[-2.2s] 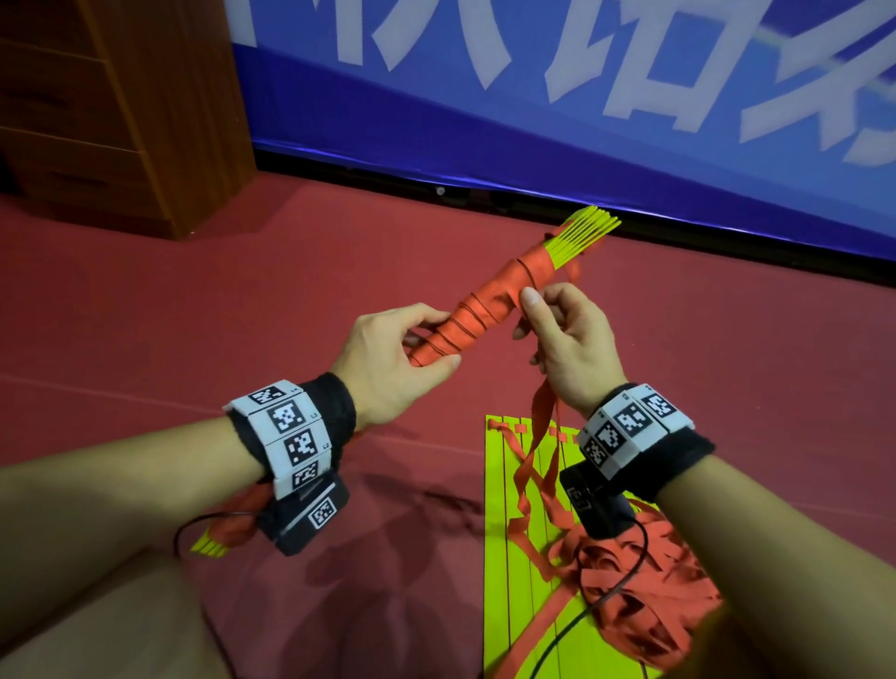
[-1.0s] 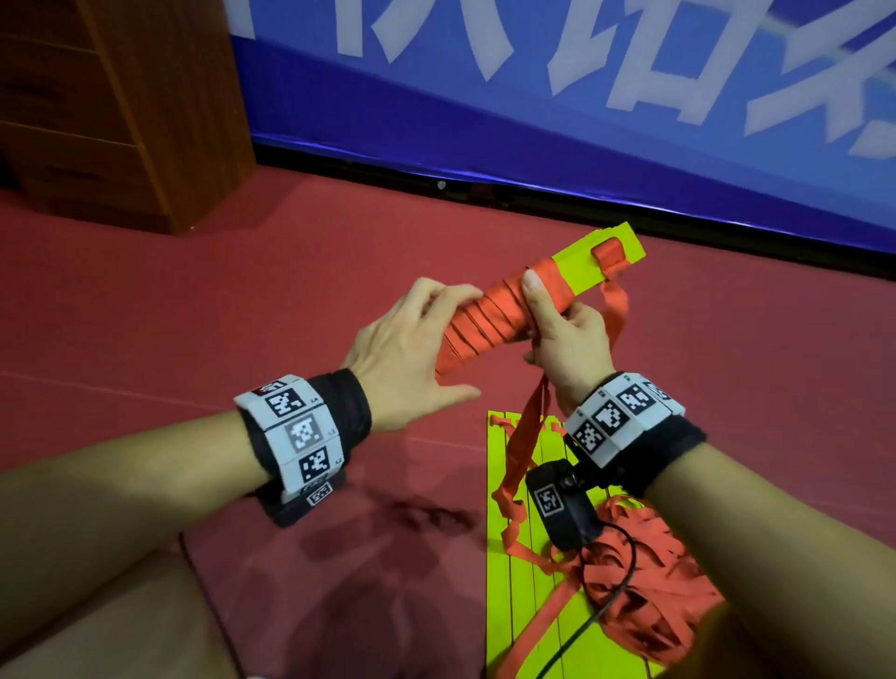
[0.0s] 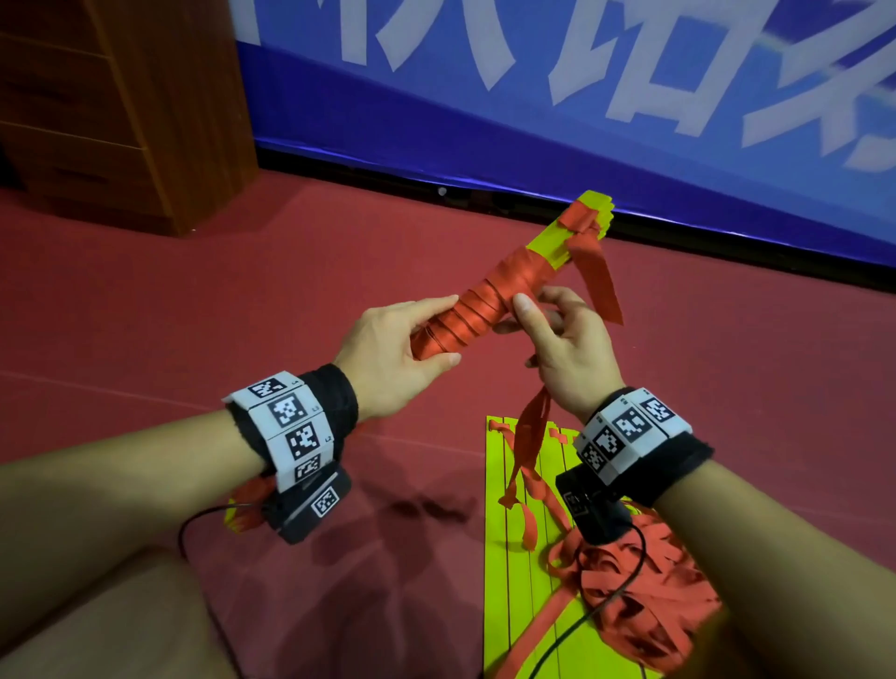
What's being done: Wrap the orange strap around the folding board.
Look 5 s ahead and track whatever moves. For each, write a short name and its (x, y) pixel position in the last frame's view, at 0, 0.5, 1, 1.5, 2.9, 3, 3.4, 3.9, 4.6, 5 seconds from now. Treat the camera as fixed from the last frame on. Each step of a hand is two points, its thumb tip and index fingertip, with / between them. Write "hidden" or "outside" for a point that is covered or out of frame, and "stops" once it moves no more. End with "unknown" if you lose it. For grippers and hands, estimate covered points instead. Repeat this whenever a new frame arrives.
folded yellow board wrapped in orange strap: (434, 340) (436, 373) (449, 364) (450, 355) (447, 365) (445, 374) (457, 367) (446, 347) (446, 358) (458, 347)
left hand: (457, 358)/(455, 298) (462, 370)/(471, 326) (494, 382)/(474, 335) (457, 383)/(457, 325) (462, 374)/(471, 331) (463, 373)/(479, 335) (500, 386)/(483, 335) (468, 370)/(465, 321) (468, 371)/(465, 325) (495, 395)/(474, 305)
right hand: (518, 295)/(524, 294) (518, 299)/(521, 301) (513, 281)/(548, 313) (515, 277)/(528, 309) (532, 294)/(523, 313) (532, 291)/(525, 313) (537, 268)/(538, 310) (539, 286)/(539, 300) (534, 286)/(534, 316) (543, 274)/(538, 305)

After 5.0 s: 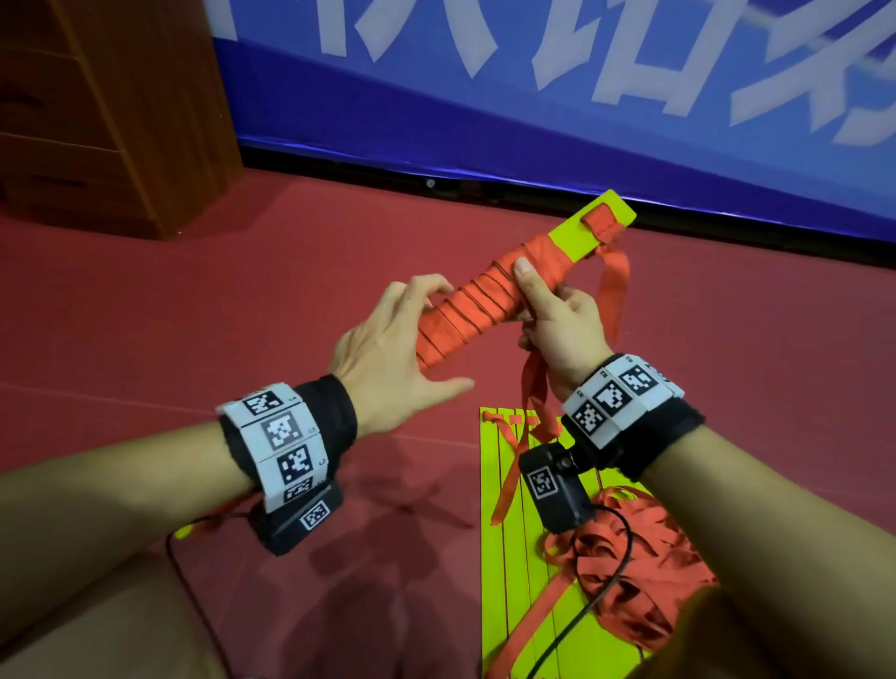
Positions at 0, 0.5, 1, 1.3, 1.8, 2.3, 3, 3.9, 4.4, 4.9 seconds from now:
folded yellow board wrapped in orange strap: (435, 337) (424, 337) (418, 337) (416, 342) (427, 349) (435, 350) (418, 331) (404, 327) stops
left hand: (474, 385)/(449, 294) (431, 358)/(441, 301) (430, 362)/(437, 309) (428, 363)/(439, 316) (439, 368)/(459, 332) (468, 380)/(443, 290) (437, 350)/(432, 298) (426, 344)/(420, 299) stops
right hand: (519, 260)/(516, 292) (519, 259)/(519, 284) (514, 272)/(514, 289) (511, 277)/(516, 292) (512, 274)/(511, 312) (516, 258)/(524, 291) (520, 272)/(507, 304) (489, 289)/(502, 317) (476, 298)/(486, 310) (483, 296)/(485, 321)

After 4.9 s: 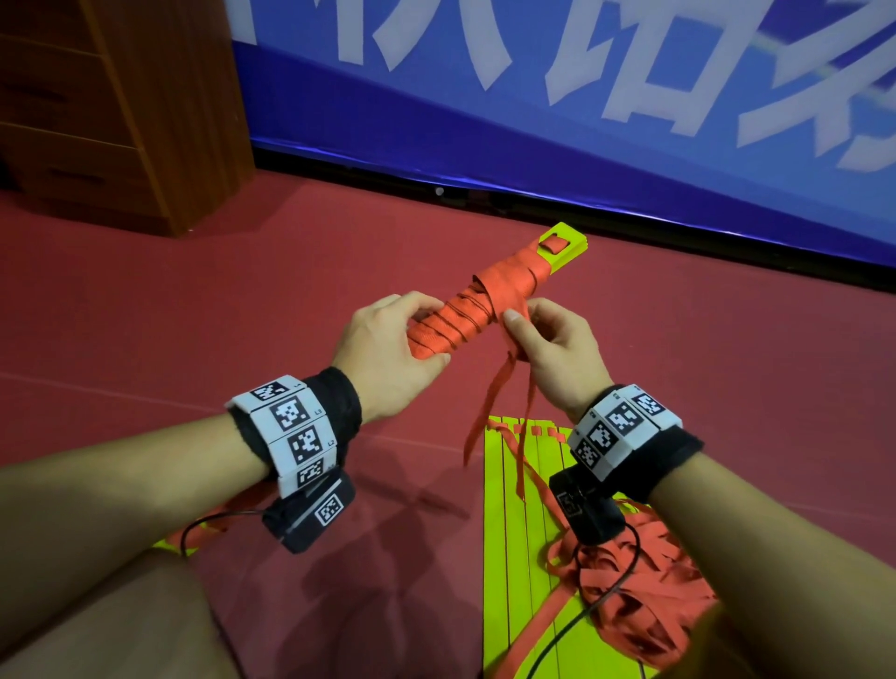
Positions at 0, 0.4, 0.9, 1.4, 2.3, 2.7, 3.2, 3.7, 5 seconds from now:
folded yellow board wrapped in orange strap: (426, 339) (422, 336) (426, 337) (431, 345) (452, 361) (437, 345) (432, 341) (441, 354) (437, 342)
left hand: (447, 359)/(443, 313) (441, 354)/(438, 309) (450, 350)/(447, 308) (451, 353)/(452, 314) (473, 411)/(462, 316) (442, 368)/(448, 308) (449, 361)/(443, 300) (466, 366)/(466, 318) (450, 366)/(445, 314)
right hand: (505, 307)/(504, 331) (503, 310)/(506, 331) (497, 318)/(494, 342) (516, 310)/(513, 338) (524, 286)/(535, 326) (523, 291)/(515, 319) (527, 300)/(511, 320) (531, 289)/(512, 316) (519, 296)/(515, 305)

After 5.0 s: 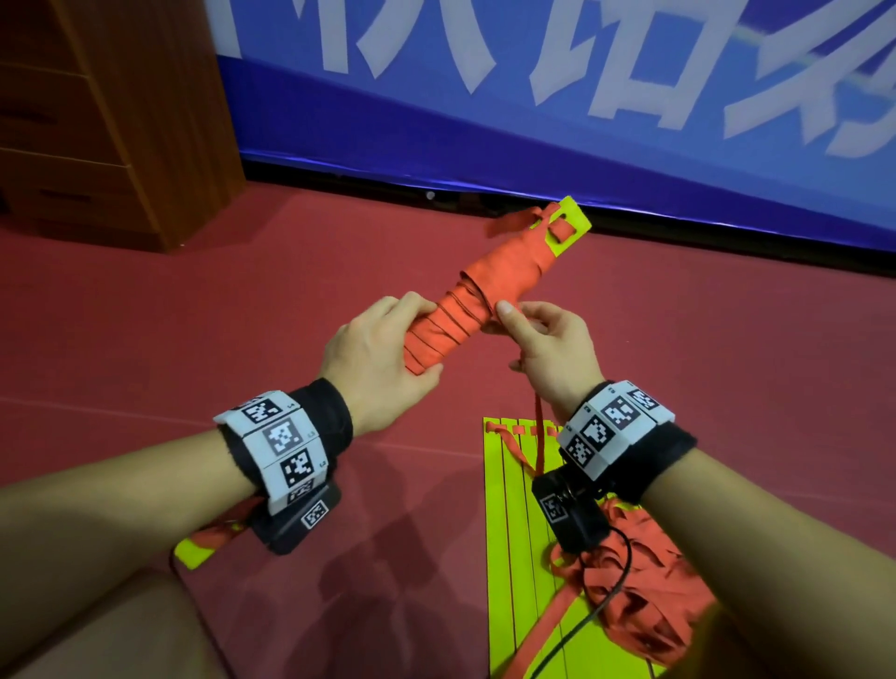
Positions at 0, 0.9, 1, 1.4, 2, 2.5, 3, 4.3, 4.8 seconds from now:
folded yellow board wrapped in orange strap: (426, 347) (427, 353) (433, 359) (447, 369) (425, 351) (433, 368) (449, 384) (406, 350) (419, 385)
left hand: (440, 371)/(432, 319) (444, 363)/(452, 324) (438, 367)/(454, 330) (478, 391)/(459, 317) (439, 366)/(444, 310) (445, 366)/(453, 320) (495, 394)/(471, 342) (397, 381)/(415, 344) (380, 392)/(427, 367)
right hand: (506, 297)/(503, 307) (502, 296)/(489, 315) (498, 296)/(489, 327) (507, 287)/(507, 339) (504, 295)/(503, 328) (512, 295)/(503, 344) (511, 296)/(515, 348) (482, 348)/(471, 366) (473, 405)/(450, 450)

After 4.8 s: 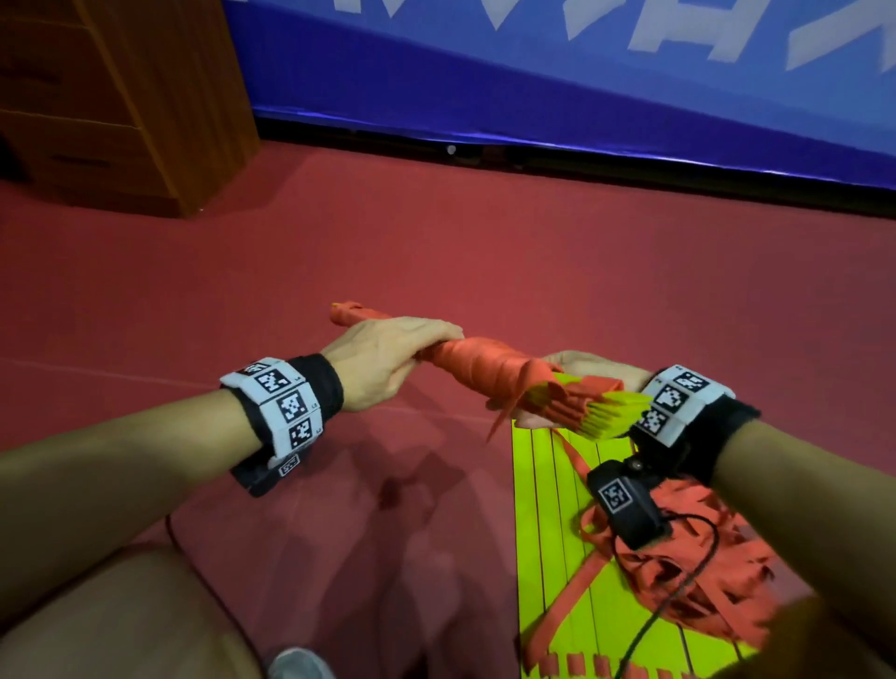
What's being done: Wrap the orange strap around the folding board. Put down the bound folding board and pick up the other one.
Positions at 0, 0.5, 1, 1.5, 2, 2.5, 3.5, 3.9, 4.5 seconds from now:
folded yellow board wrapped in orange strap: (448, 353) (432, 402) (421, 420) (393, 451) stops
yellow slatted folding board: (609, 539) (609, 539) (609, 539) (609, 539) (609, 539) (609, 539) (609, 539) (609, 539) (590, 526)
tangled pile of orange strap: (686, 557) (686, 557) (686, 557) (686, 557) (686, 557) (669, 508) (470, 454) (448, 449) (448, 449)
left hand: (408, 360)/(458, 334) (407, 389)/(444, 392) (398, 414)/(410, 386) (404, 448)/(394, 463) (540, 457)/(539, 451) (568, 480)/(565, 459) (491, 413)/(483, 406) (570, 572)/(611, 549) (561, 484)/(554, 464)
right hand: (509, 375)/(485, 422) (439, 424)/(447, 397) (411, 428)/(424, 413) (406, 476)/(406, 470) (597, 542)/(584, 453) (657, 554)/(646, 497) (538, 447)/(555, 405) (660, 521)/(686, 512) (627, 503)/(670, 516)

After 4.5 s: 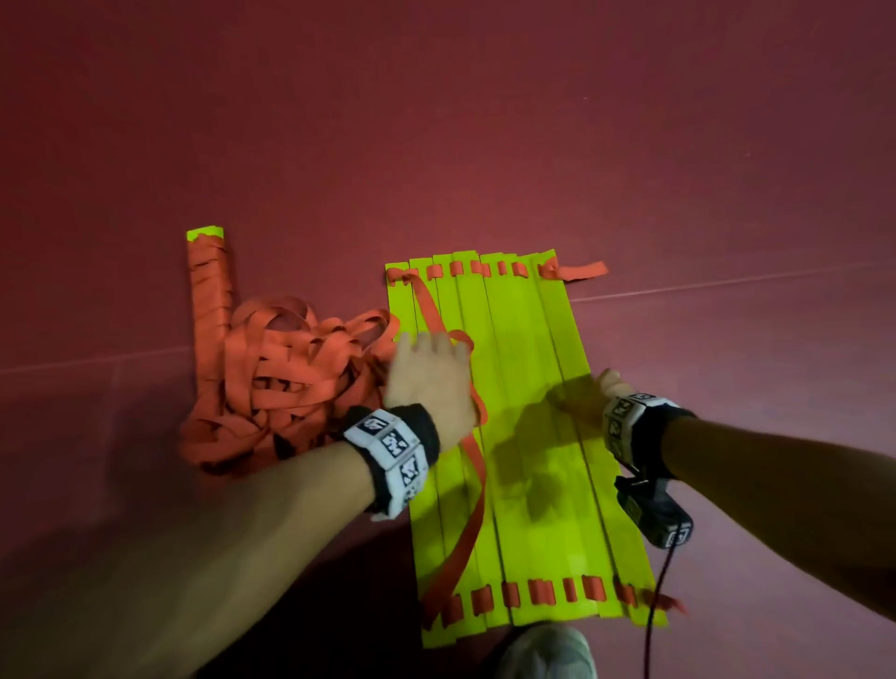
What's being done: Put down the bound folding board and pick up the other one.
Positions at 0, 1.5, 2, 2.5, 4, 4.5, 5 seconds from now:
yellow slatted folding board: (507, 427) (493, 430) (514, 378) (466, 324) hidden hidden hidden
left hand: (455, 404)/(446, 376) (425, 425)/(382, 382) (452, 347)/(449, 359) (391, 153)/(402, 194) outside unknown
right hand: (550, 387)/(599, 386) (548, 342)/(550, 355) (516, 225)/(525, 277) (518, 7)/(538, 136) outside unknown

